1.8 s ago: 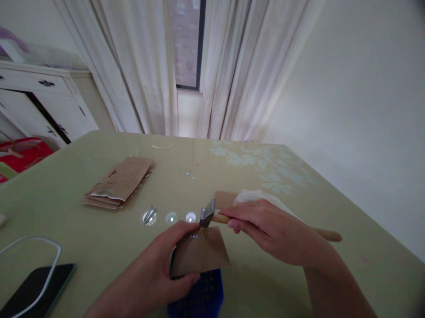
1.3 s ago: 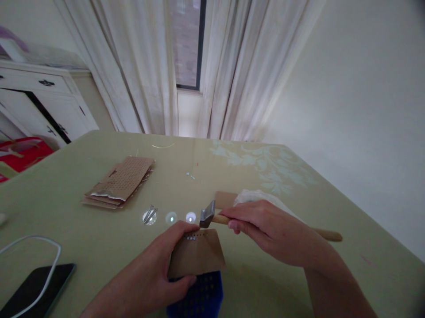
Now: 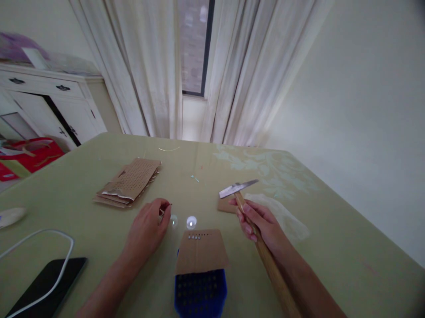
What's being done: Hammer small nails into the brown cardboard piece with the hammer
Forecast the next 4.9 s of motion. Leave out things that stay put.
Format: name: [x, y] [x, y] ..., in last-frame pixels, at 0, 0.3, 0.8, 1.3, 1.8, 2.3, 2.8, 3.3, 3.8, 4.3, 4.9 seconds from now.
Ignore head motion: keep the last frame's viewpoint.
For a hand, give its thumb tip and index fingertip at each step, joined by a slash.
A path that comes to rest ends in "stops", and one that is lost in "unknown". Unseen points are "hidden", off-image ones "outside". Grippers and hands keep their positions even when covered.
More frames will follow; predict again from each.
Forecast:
wooden-handled hammer: [254, 231] [248, 240] [244, 244] [243, 244] [244, 244] [249, 243] [255, 228] [256, 236] [253, 236] [252, 240] [249, 244]
small steel nail: [169, 206] [197, 221] [203, 227] [202, 227] [203, 228] [204, 229] [204, 230] [204, 233] [203, 234] [202, 238] [202, 238]
left hand: [171, 207]/[170, 210] [196, 220]/[195, 220] [200, 226]/[201, 230] [201, 227]/[202, 231] [200, 228]/[201, 231] [201, 229]/[203, 233] [201, 232]/[206, 235] [201, 233]/[207, 235] [201, 235]/[205, 242] [202, 240]/[209, 229] [205, 251]/[208, 235]
right hand: [241, 205]/[231, 205] [236, 213]/[226, 217] [231, 218]/[219, 221] [230, 219]/[219, 222] [231, 220]/[220, 223] [236, 219]/[225, 223] [238, 227]/[230, 229] [230, 232]/[220, 231] [228, 233]/[219, 234] [228, 235]/[220, 233] [226, 240]/[217, 243]

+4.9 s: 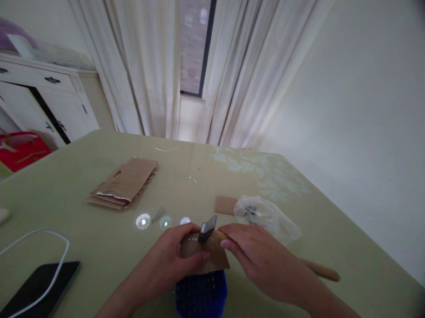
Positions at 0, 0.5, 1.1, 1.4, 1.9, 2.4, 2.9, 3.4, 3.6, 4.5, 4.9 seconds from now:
wooden-handled hammer: [249, 245] [253, 220] [255, 220] [259, 222] [264, 223] [260, 223] [260, 224] [260, 223] [259, 229] stops
small steel nail: [158, 214] [159, 213] [161, 212] [168, 202] [206, 230] [206, 231] [208, 234] [208, 235] stops
left hand: [205, 252]/[208, 236] [176, 215]/[175, 215] [159, 212]/[158, 215] [170, 204]/[168, 202] [204, 227]/[205, 232] [206, 231]/[208, 236] [208, 233]/[210, 240] [207, 234]/[209, 242] [206, 235]/[210, 240] [205, 235]/[209, 241] [206, 237]/[208, 244]
right hand: [227, 241]/[218, 244] [229, 215]/[226, 225] [232, 216]/[229, 223] [235, 216]/[231, 224] [239, 219]/[235, 224] [236, 220]/[232, 224] [235, 222]/[235, 228] [239, 221]/[232, 226] [237, 229]/[228, 230] [238, 228]/[230, 234] [236, 229]/[228, 234]

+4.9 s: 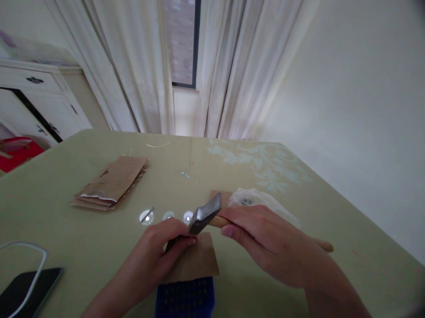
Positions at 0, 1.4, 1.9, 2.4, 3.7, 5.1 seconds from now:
wooden-handled hammer: [246, 227] hidden hidden [241, 231] [234, 234] [245, 223]
left hand: [192, 236]/[195, 244] [194, 257]/[199, 232] [195, 255]/[199, 234] [194, 255]/[199, 232] [195, 257]/[197, 221] [148, 215]/[147, 219]

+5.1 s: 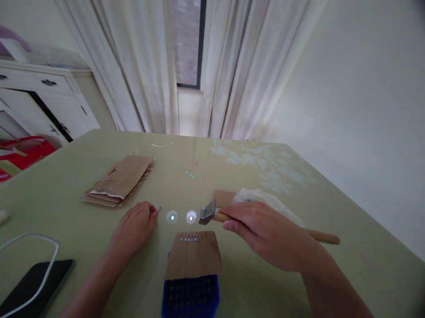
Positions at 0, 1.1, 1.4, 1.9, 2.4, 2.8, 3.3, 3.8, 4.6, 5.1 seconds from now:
wooden-handled hammer: [249, 223] [251, 222] [251, 222] [252, 222] [251, 223] [257, 218] [252, 231] [253, 227] [246, 227] [243, 233]
small steel nail: [158, 209] [198, 227] [199, 230] [201, 232] [201, 233] [202, 234] [201, 235] [202, 236] stops
left hand: [153, 212]/[153, 216] [195, 228]/[196, 232] [197, 230]/[198, 235] [198, 233]/[200, 236] [197, 232]/[200, 237] [198, 234]/[202, 238] [198, 235]/[203, 241] [198, 235]/[203, 244] [202, 250]/[206, 237] [202, 248]/[204, 240]
right hand: [222, 222]/[215, 221] [224, 222]/[222, 225] [224, 221]/[222, 224] [224, 221]/[222, 225] [224, 222]/[221, 224] [231, 217]/[229, 226] [227, 231]/[221, 234] [226, 230]/[222, 237] [219, 229]/[218, 234] [219, 235]/[217, 239]

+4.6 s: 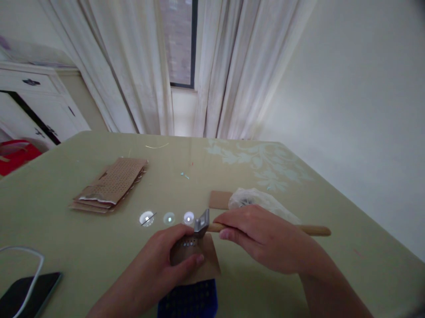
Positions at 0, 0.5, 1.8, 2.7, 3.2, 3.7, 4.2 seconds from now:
wooden-handled hammer: [244, 229] [240, 236] [246, 238] [248, 239] [249, 239] [262, 240] [259, 254]
small steel nail: [149, 218] [149, 218] [190, 227] [201, 236] [204, 236] [206, 239] [203, 241]
left hand: [200, 254]/[203, 240] [199, 252]/[201, 243] [187, 218]/[188, 221] [199, 234]/[205, 241] [200, 236]/[206, 240] [201, 237]/[210, 244] [200, 237]/[210, 245]
right hand: [216, 232]/[215, 237] [217, 238]/[215, 242] [234, 209]/[228, 223] [235, 209]/[230, 228] [236, 211]/[231, 227] [243, 233]/[234, 238] [236, 244]/[223, 240]

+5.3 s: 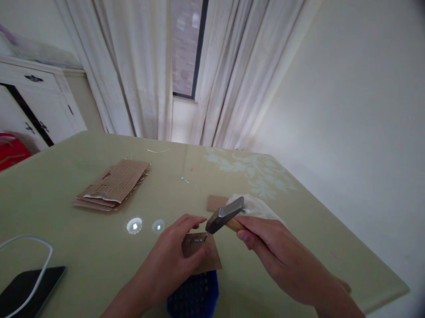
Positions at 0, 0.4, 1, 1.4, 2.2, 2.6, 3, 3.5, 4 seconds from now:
wooden-handled hammer: [254, 236] [248, 246] [246, 248] [235, 217] [233, 220] [226, 192] stops
brown cardboard piece with nail holes: [198, 253] [198, 253] [197, 254] [195, 253] [204, 240] [193, 222] [188, 219] [188, 222] [190, 218]
blue plastic basket: [193, 292] [193, 297] [192, 298] [193, 294] [199, 253] stops
small steel nail: hidden hidden hidden [195, 240] [201, 226] hidden hidden hidden hidden
small steel nail: hidden hidden hidden [198, 240] [204, 225] hidden hidden hidden hidden
small steel nail: hidden hidden hidden [200, 240] [208, 225] hidden hidden hidden hidden
small steel nail: [205, 238] [205, 238] [204, 239] [204, 239] [211, 224] hidden hidden hidden hidden
left hand: [207, 244]/[211, 227] [207, 253]/[208, 236] [209, 254]/[210, 237] [192, 280]/[197, 224] [201, 256]/[199, 220] [192, 236]/[176, 194] [168, 215]/[176, 213] [167, 217]/[179, 217] [167, 213]/[177, 209]
right hand: [236, 231]/[225, 231] [226, 237]/[220, 242] [225, 235]/[221, 241] [228, 209]/[223, 198] [224, 205]/[223, 204] [189, 219]/[187, 211] [186, 213]/[186, 211] [181, 220]/[186, 213] [182, 213]/[190, 210]

